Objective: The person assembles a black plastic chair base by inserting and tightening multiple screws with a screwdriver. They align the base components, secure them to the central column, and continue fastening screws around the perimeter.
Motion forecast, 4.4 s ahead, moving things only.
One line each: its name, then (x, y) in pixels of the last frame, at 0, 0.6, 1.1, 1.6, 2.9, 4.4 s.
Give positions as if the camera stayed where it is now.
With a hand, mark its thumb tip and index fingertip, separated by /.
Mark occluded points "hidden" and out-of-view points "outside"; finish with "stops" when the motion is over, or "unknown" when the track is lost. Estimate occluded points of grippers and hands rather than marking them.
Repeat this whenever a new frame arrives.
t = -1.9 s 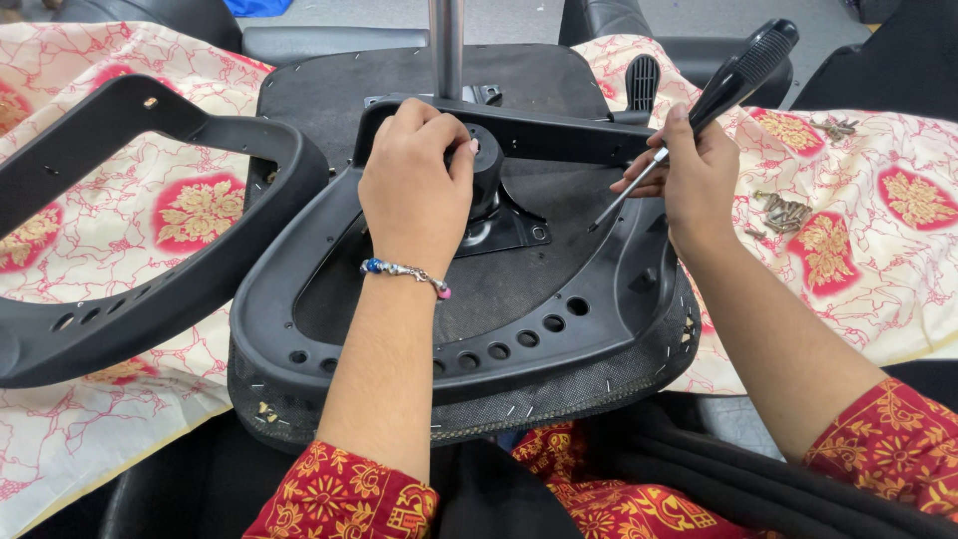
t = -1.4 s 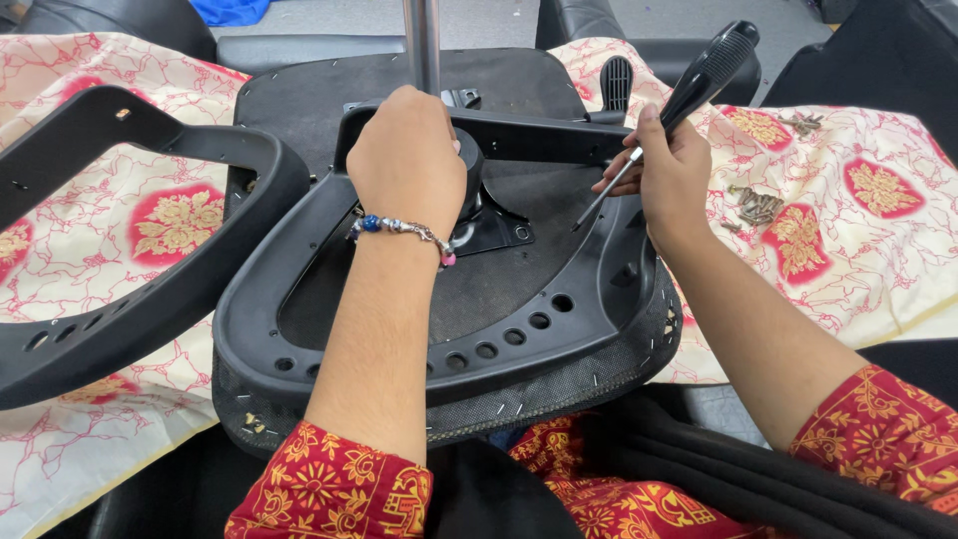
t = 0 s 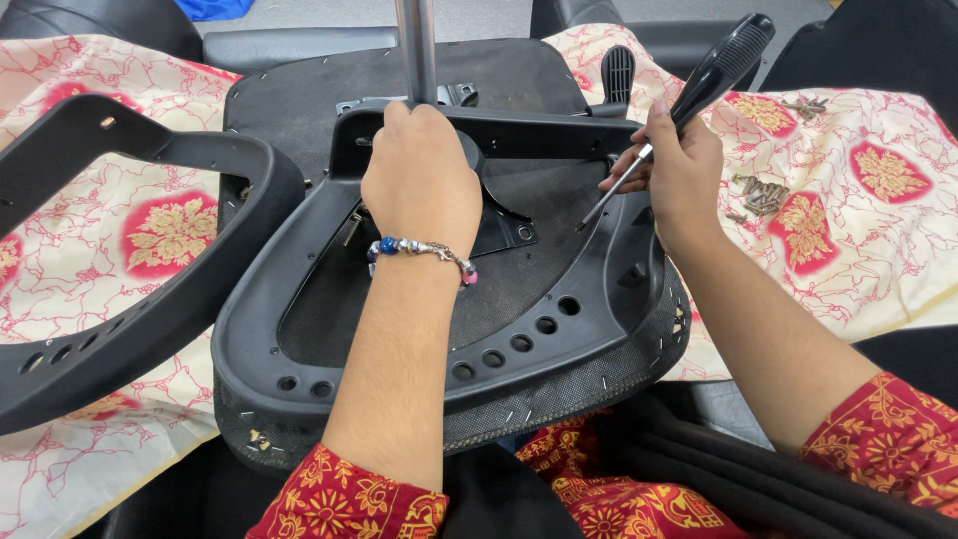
black-handled screwdriver: (695, 99) (700, 100) (703, 101) (708, 99) (670, 186) (628, 226)
left hand: (446, 156)/(434, 139) (455, 123)/(436, 118) (505, 111)/(500, 120) (596, 162)/(581, 186) (572, 150)/(579, 167) (589, 170)/(591, 197)
right hand: (664, 102)/(646, 137) (670, 101)/(652, 133) (678, 100)/(653, 134) (677, 110)/(649, 142) (591, 178)/(588, 162) (613, 172)/(625, 165)

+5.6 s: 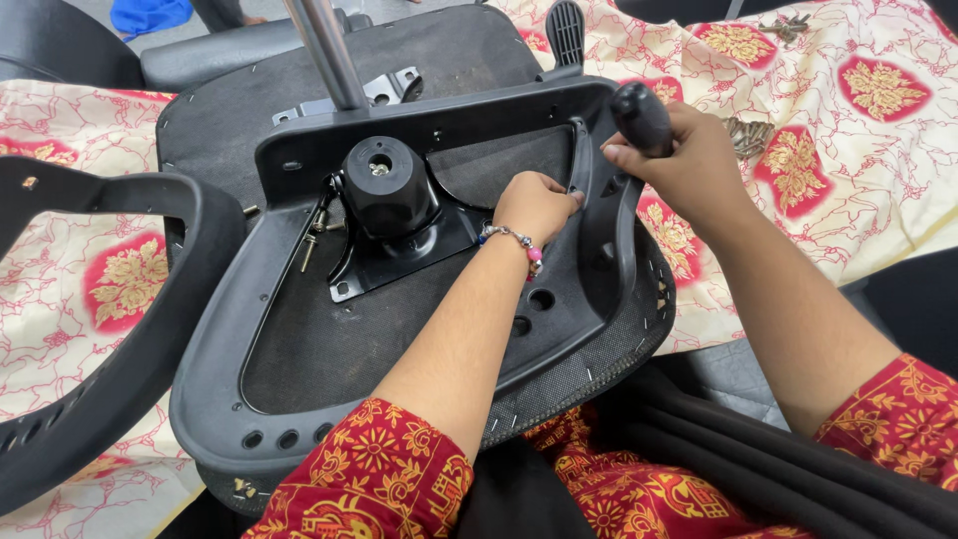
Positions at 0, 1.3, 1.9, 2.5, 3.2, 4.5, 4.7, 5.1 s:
black-handled screwdriver: (644, 123) (573, 157) (566, 157) (558, 154) (555, 147) stops
left hand: (581, 200)/(565, 203) (578, 203)/(568, 194) stops
right hand: (609, 158)/(620, 147) (582, 198)/(578, 166) (577, 192)/(582, 169) (589, 195)/(581, 174) (585, 189)/(574, 173) (585, 185)/(578, 170) (583, 188)/(580, 169) (585, 189)/(585, 175)

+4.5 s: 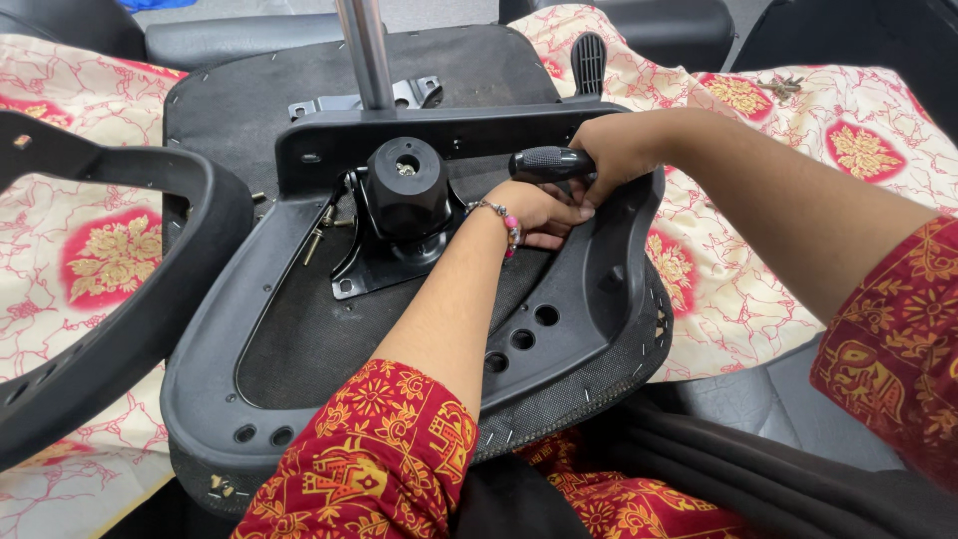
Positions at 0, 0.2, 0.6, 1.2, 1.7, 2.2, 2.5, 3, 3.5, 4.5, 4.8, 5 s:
black-handled screwdriver: (566, 163) (564, 164) (567, 163) (501, 184) (528, 128) (528, 128) (528, 128) (528, 128) (528, 128) (528, 128) (551, 126) (546, 126)
right hand: (596, 208)/(589, 193) (593, 210)/(591, 192) (596, 211)/(596, 198) (538, 175)/(494, 167) (629, 185)/(565, 130) (822, 302)/(740, 334) (823, 346)/(792, 392) (841, 300)/(799, 350) (844, 279)/(731, 328) (598, 161)/(568, 130) (578, 168)/(569, 135) (565, 155)/(576, 137)

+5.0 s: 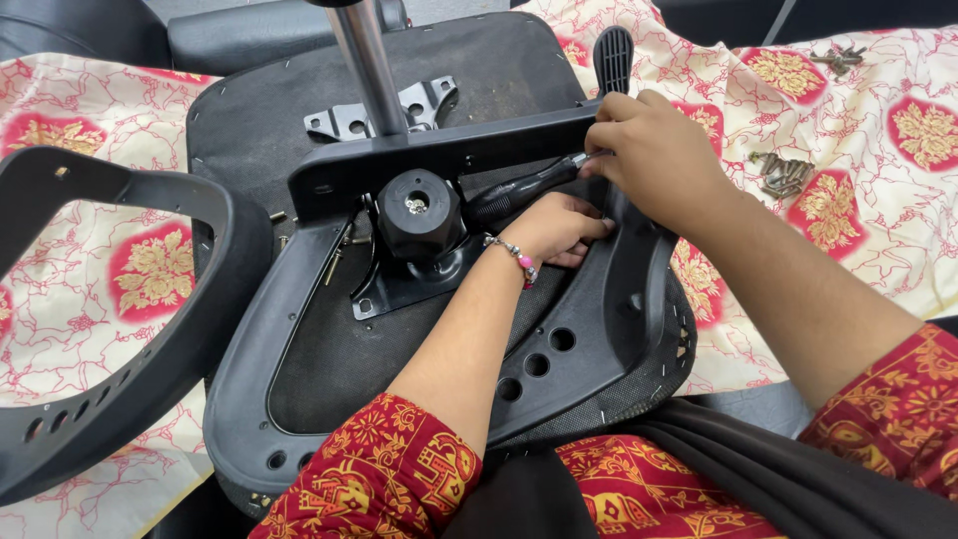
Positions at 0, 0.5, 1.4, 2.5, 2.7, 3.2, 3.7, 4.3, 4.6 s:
black-handled screwdriver: (554, 175) (615, 83) (687, 99) (688, 103) (699, 104) (692, 102) (685, 104) (674, 104) (673, 100)
right hand: (584, 174)/(596, 154) (613, 131)/(625, 118) (630, 157)/(634, 155) (629, 161)/(636, 153) (637, 158)/(642, 153) (632, 161)/(640, 158) (627, 164)/(638, 159) (612, 171)/(629, 146) (624, 167)/(639, 115)

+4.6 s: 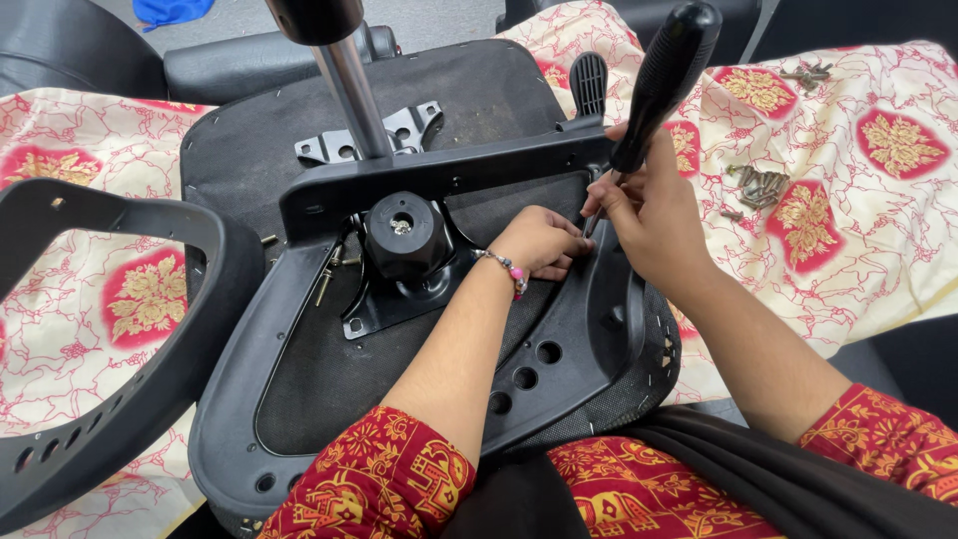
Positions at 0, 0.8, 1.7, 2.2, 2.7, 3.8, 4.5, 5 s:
black-handled screwdriver: (644, 120) (637, 129) (637, 123) (618, 131) (627, 131) (636, 138) (631, 130) (615, 139)
left hand: (590, 246)/(579, 243) (594, 246)/(581, 254) (604, 247)/(571, 252) (603, 250)/(573, 256) (602, 245)/(571, 251) (594, 254)/(578, 254) (595, 253)/(573, 254) (597, 253)/(562, 260)
right hand: (604, 184)/(617, 136) (603, 195)/(597, 157) (594, 188)/(598, 173) (591, 208)/(593, 190) (581, 204)/(607, 190) (602, 187)/(613, 141) (626, 149)/(600, 144) (588, 171)/(591, 160)

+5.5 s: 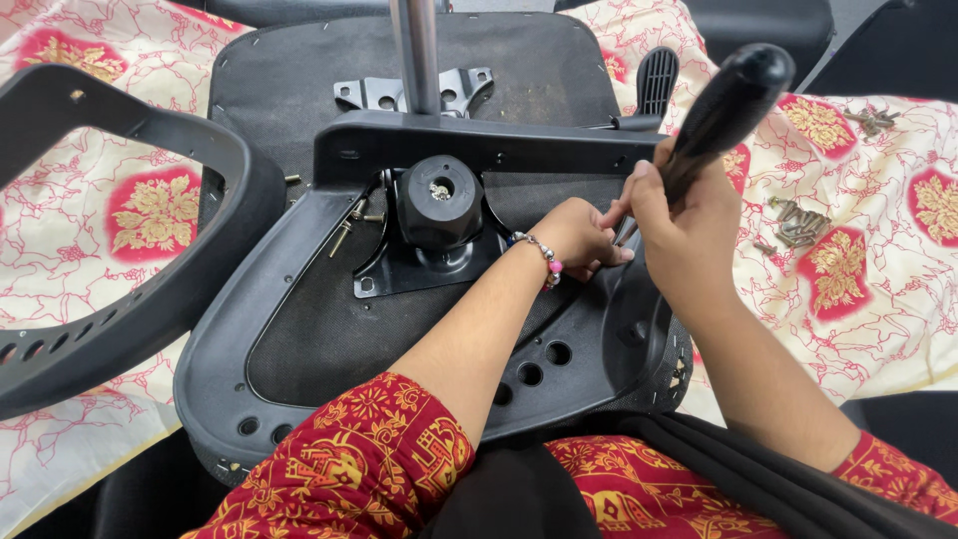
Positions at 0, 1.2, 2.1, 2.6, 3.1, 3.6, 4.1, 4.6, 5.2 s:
black-handled screwdriver: (700, 144) (696, 123) (718, 130) (766, 139) (756, 151) (747, 151) stops
left hand: (632, 258)/(600, 251) (630, 255)/(604, 259) (631, 254)/(605, 256) (625, 237)/(618, 247) stops
right hand: (639, 166)/(651, 163) (644, 144)/(657, 151) (686, 171)/(687, 171) (728, 164)/(729, 134) (720, 169)/(713, 163) (704, 171)/(707, 164) (692, 174)/(708, 165) (690, 173)/(709, 162) (687, 182)/(706, 170)

